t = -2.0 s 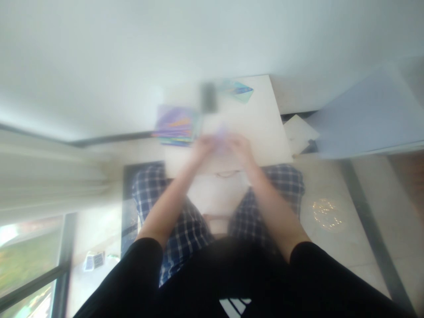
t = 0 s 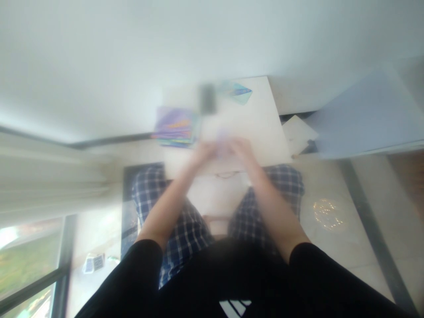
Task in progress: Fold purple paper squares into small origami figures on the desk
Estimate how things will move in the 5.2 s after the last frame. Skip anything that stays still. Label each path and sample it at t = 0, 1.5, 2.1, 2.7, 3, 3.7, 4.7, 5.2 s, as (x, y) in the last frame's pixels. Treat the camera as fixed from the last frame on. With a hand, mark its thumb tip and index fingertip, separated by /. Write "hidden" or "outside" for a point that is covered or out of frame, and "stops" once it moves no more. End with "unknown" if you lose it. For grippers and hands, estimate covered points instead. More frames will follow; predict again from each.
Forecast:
left hand: (219, 145)/(222, 150) (216, 145)/(216, 146) (215, 143)/(214, 145) (216, 146)/(217, 150) (219, 146)/(222, 145) (219, 144)/(220, 145) (215, 145)/(215, 145) (215, 146)/(216, 148)
right hand: (226, 140)/(225, 146) (222, 144)/(222, 148) (225, 150)/(220, 145) (223, 159)/(215, 153) (224, 150)/(218, 150) (223, 145)/(221, 137) (221, 145)/(221, 141) (219, 147)/(221, 142)

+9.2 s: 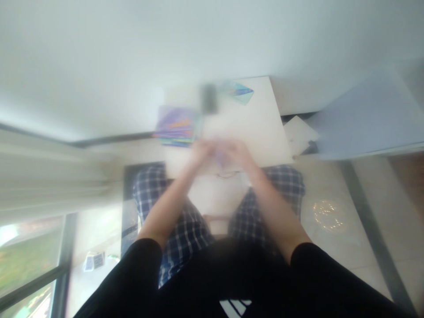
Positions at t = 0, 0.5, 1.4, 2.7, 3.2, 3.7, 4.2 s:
folded purple origami paper: (221, 153) (219, 149) (219, 146) (221, 152) (220, 149) (220, 144) (216, 145)

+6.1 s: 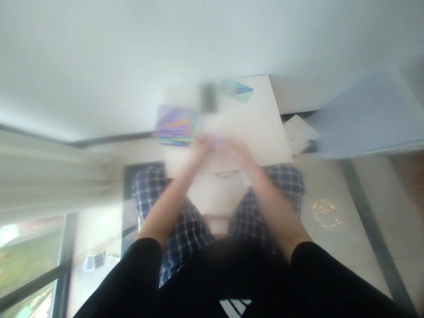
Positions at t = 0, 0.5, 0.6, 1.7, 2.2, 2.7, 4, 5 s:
right hand: (220, 146)/(217, 142) (222, 142)/(222, 140) (223, 142)/(223, 141) (222, 146)/(226, 140) stops

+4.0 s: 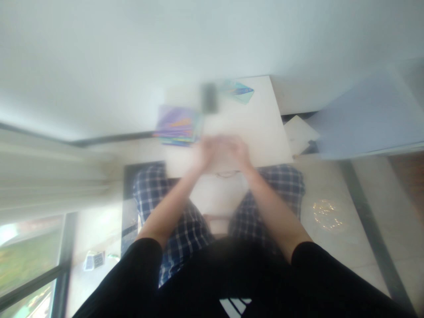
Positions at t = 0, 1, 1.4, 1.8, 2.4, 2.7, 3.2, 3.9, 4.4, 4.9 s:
folded purple origami paper: (223, 141) (223, 143) (226, 142) (225, 141) (221, 139) (220, 139) (221, 139) (221, 139) (225, 143) (223, 132)
left hand: (214, 144)/(213, 143) (217, 144)/(217, 144) (217, 142)/(217, 143) (218, 140)/(218, 142) (212, 137)/(214, 134) (212, 138)/(215, 136) (215, 138)/(217, 135) (213, 134)/(219, 137) (216, 136)/(217, 138) (218, 141)/(213, 126)
right hand: (222, 144)/(223, 139) (226, 143)/(226, 138) (231, 136)/(233, 141) (230, 136)/(230, 138) (233, 138)/(232, 135) (233, 138)/(232, 135) (234, 134)/(231, 134) (235, 135)/(234, 134) (229, 138)/(230, 137) (227, 141)/(230, 138)

